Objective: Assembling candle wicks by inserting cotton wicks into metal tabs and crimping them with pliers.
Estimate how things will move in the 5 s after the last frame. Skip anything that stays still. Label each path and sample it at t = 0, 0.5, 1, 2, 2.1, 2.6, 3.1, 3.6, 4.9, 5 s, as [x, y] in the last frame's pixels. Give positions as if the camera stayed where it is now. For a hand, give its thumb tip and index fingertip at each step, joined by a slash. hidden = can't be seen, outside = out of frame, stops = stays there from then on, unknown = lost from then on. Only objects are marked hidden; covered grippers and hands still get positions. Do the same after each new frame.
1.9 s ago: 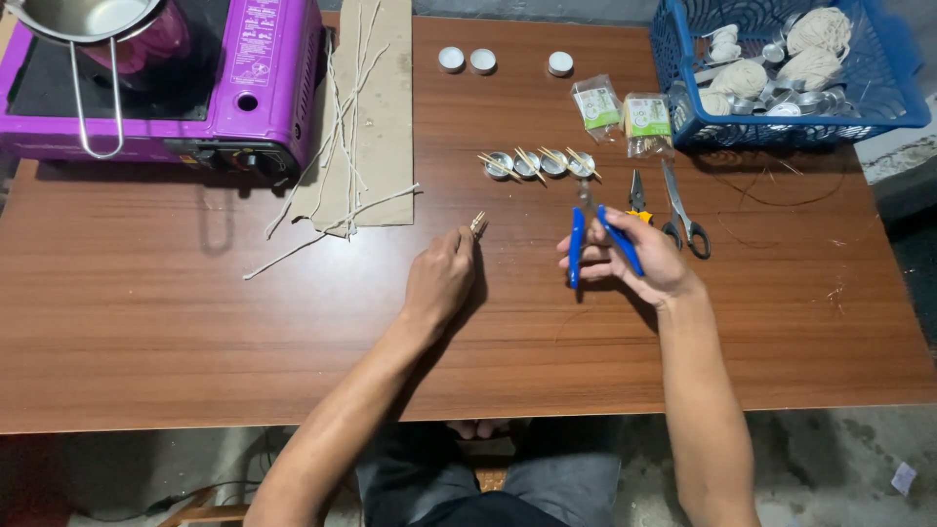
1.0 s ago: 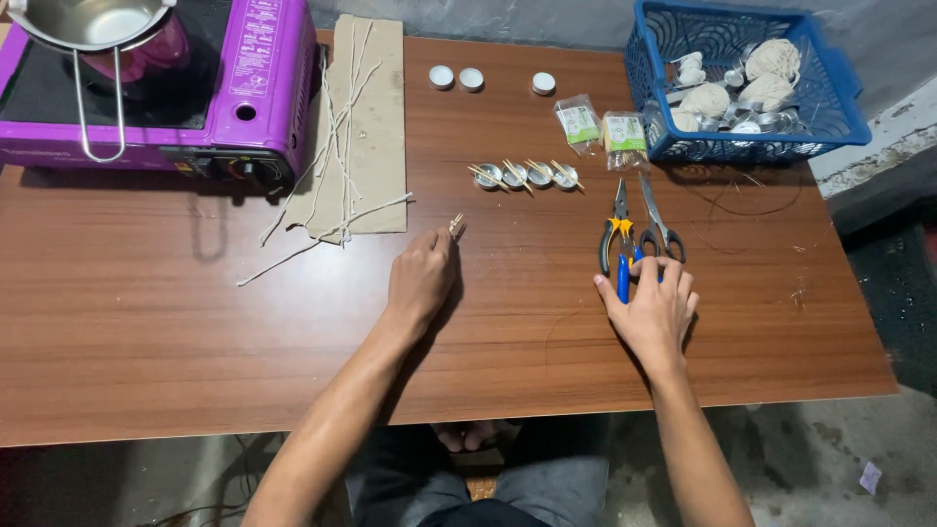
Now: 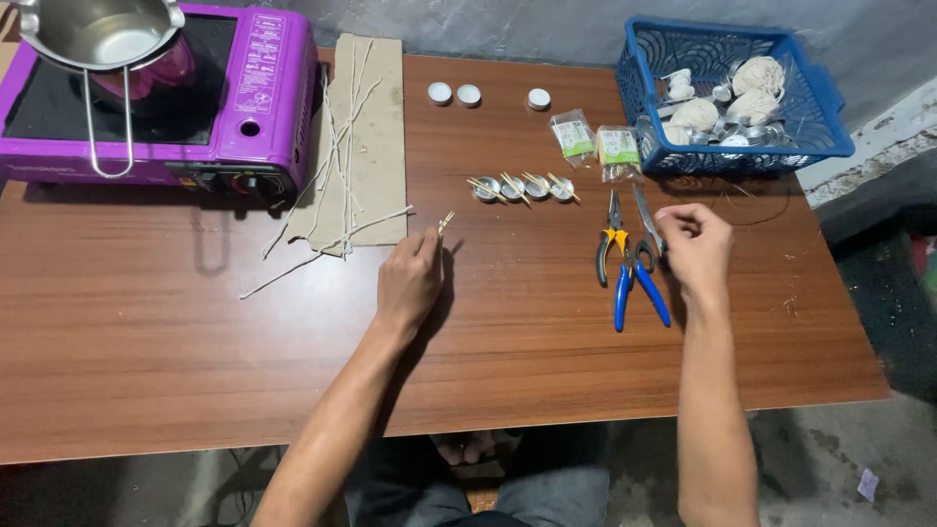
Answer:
blue-handled cutters: [634, 283] [634, 283] [634, 283] [634, 283] [634, 283] [634, 283] [634, 283] [634, 283] [640, 285] [655, 283]
toothpick holder with wick: [445, 222] [452, 224] [455, 227] [501, 271] stops
thin copper wire: [662, 217] [711, 165] [681, 197] [704, 247] [704, 247] [704, 247] [704, 247] [704, 247] hidden hidden
left hand: [441, 241]/[436, 235] [463, 247]/[442, 242] [447, 246]/[445, 243] [484, 281]/[489, 277] [484, 284]/[490, 279] [488, 285]/[492, 283] [491, 284]/[495, 282] [495, 284]/[500, 280] stops
right hand: [659, 217]/[661, 212] [713, 163]/[712, 169] [676, 206]/[677, 198] [508, 276]/[506, 267] [510, 277]/[508, 270] [511, 276]/[508, 273] [513, 277]/[512, 274] [518, 276]/[517, 277] [619, 294]/[646, 273] [639, 291]/[663, 275]

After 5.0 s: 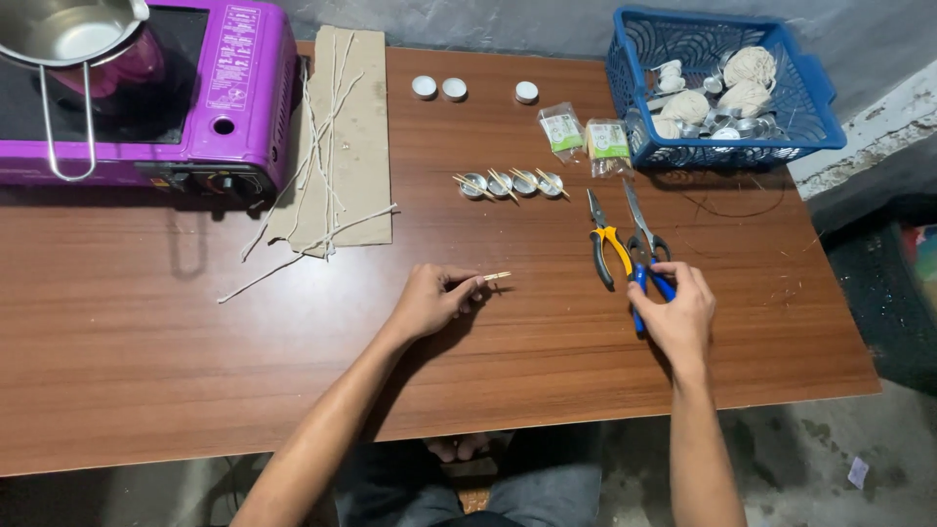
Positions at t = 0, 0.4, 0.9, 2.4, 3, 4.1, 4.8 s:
blue-handled cutters: [647, 283] [663, 270] [677, 279] stops
yellow and black needle-nose pliers: [605, 234] [605, 234] [607, 237] [544, 275] stops
right hand: [632, 289]/[656, 272] [644, 268]/[663, 255] [611, 250]/[622, 256] [542, 294]/[563, 294] stops

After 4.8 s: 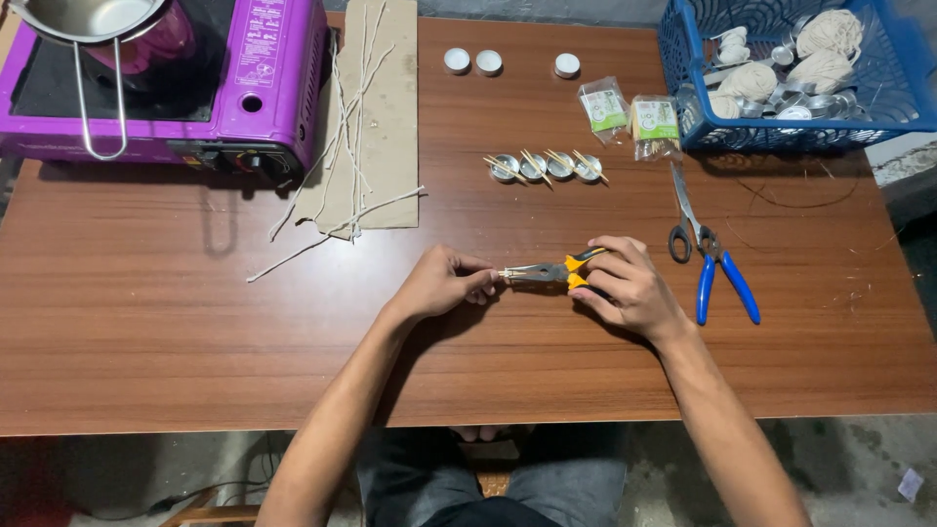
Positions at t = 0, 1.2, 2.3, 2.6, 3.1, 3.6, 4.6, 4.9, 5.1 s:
right hand: [569, 288]/[594, 290] [567, 290]/[590, 291] [562, 298]/[589, 279] [564, 296]/[570, 253] [566, 287]/[568, 259] [571, 283]/[572, 265] stops

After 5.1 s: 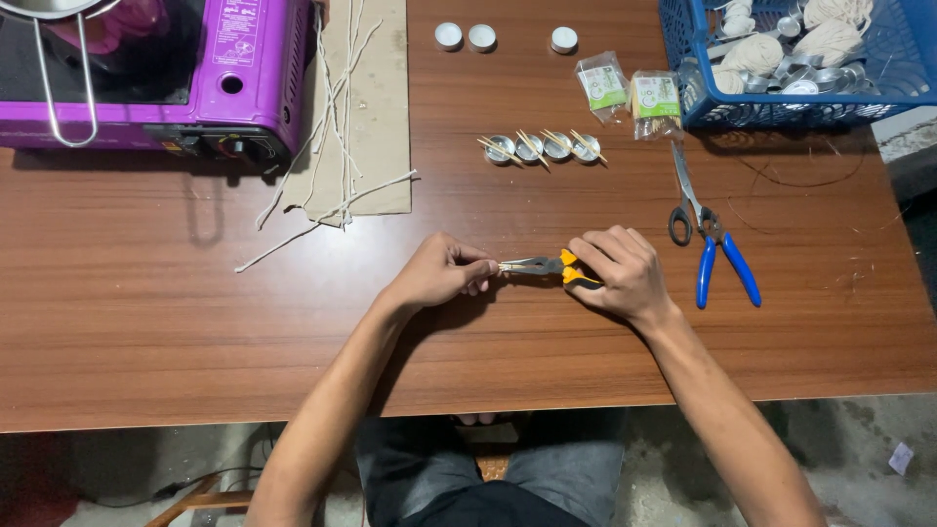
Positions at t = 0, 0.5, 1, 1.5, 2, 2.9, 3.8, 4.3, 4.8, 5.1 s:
yellow and black needle-nose pliers: [568, 266] [568, 264] [570, 263] [578, 233] [581, 233] [547, 245] [550, 254] [551, 264] [549, 263] [556, 278]
toothpick holder with wick: [507, 266] [507, 268] [507, 267] [495, 228] [524, 261] [490, 209] [503, 219] [504, 223] [501, 226] [510, 237]
left hand: [489, 268]/[502, 266] [491, 268]/[501, 266] [493, 267]/[503, 265] [485, 234]/[492, 236] [511, 263]/[518, 259] [479, 220]/[480, 211] [491, 230]/[494, 218] [496, 235]/[502, 227] [490, 238]/[501, 236] [502, 247]/[515, 253]
right hand: [573, 266]/[572, 251] [574, 266]/[566, 241] [566, 269]/[590, 274] [576, 249]/[580, 259] [547, 264]/[548, 252] [554, 256]/[545, 278] [548, 265]/[547, 233] [551, 291]/[548, 281] [555, 299]/[552, 294] [545, 307]/[560, 307]

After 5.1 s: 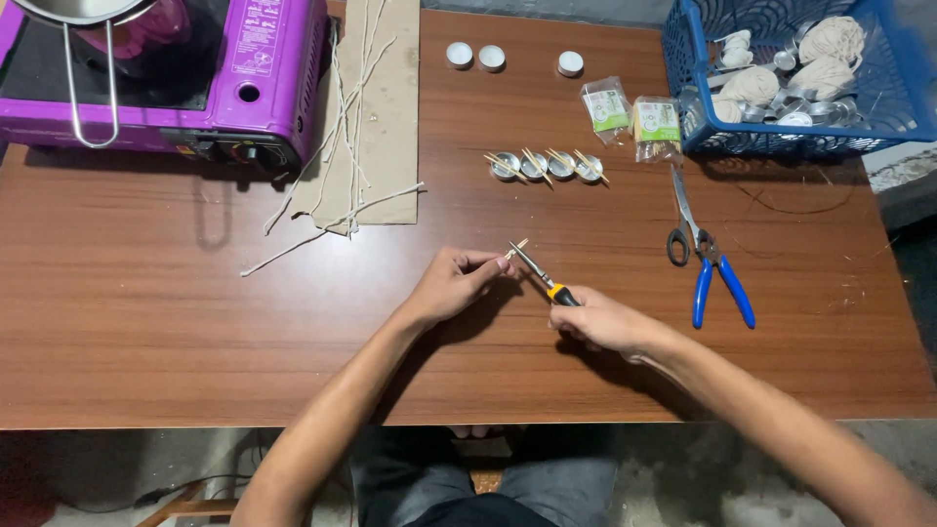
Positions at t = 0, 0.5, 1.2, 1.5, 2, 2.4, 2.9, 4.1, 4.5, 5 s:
yellow and black needle-nose pliers: [556, 293] [554, 310] [558, 315] [558, 317] [557, 316] [556, 315] [554, 316] [639, 270] [685, 241] [663, 224]
left hand: [506, 260]/[518, 266] [512, 270]/[518, 287] [507, 269]/[508, 290] [505, 271]/[508, 291] [505, 271]/[508, 292] [505, 271]/[508, 291] [504, 270]/[508, 290] [501, 262]/[494, 285] [492, 253]/[486, 281] [486, 248]/[483, 277]
right hand: [545, 321]/[560, 321] [551, 342]/[554, 332] [556, 344]/[529, 343] [564, 349]/[529, 340] [560, 344]/[537, 346] [559, 347]/[535, 345] [554, 347]/[537, 347] [623, 285]/[647, 261] [627, 246]/[654, 227] [756, 132]/[782, 123]

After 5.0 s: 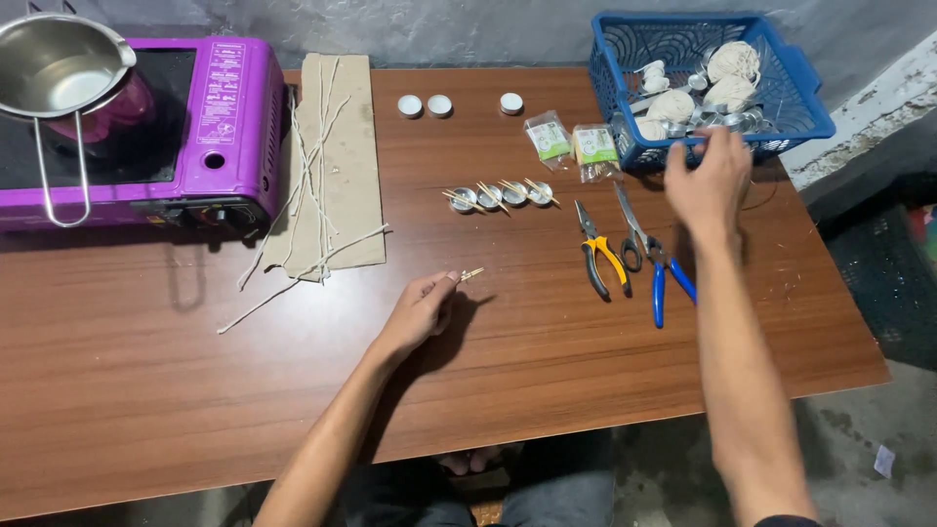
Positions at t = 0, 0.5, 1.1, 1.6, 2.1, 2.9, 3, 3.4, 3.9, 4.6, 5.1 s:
toothpick holder with wick: [467, 275] [467, 273] [463, 270] [464, 271] [464, 270] [470, 273] [478, 283] [490, 294] [533, 241] stops
aluminium tealight cup: hidden hidden [714, 129] [716, 114] [727, 106] [530, 245] stops
left hand: [452, 278]/[453, 305] [457, 273]/[446, 300] [453, 269]/[437, 296] [453, 271]/[439, 298] [455, 270]/[440, 299] [457, 275]/[451, 305] [463, 281]/[453, 308] [474, 293]/[462, 318] [465, 276]/[465, 300] [467, 276]/[464, 303] [415, 247]/[430, 269]
right hand: [677, 148]/[697, 138] [681, 123]/[706, 136] [704, 122]/[695, 116] [716, 116]/[714, 105] [721, 109]/[739, 101] [532, 266]/[528, 259] [519, 279]/[515, 265] [503, 294]/[500, 291] [553, 249]/[557, 246] [551, 255]/[554, 245] [533, 262]/[549, 237]

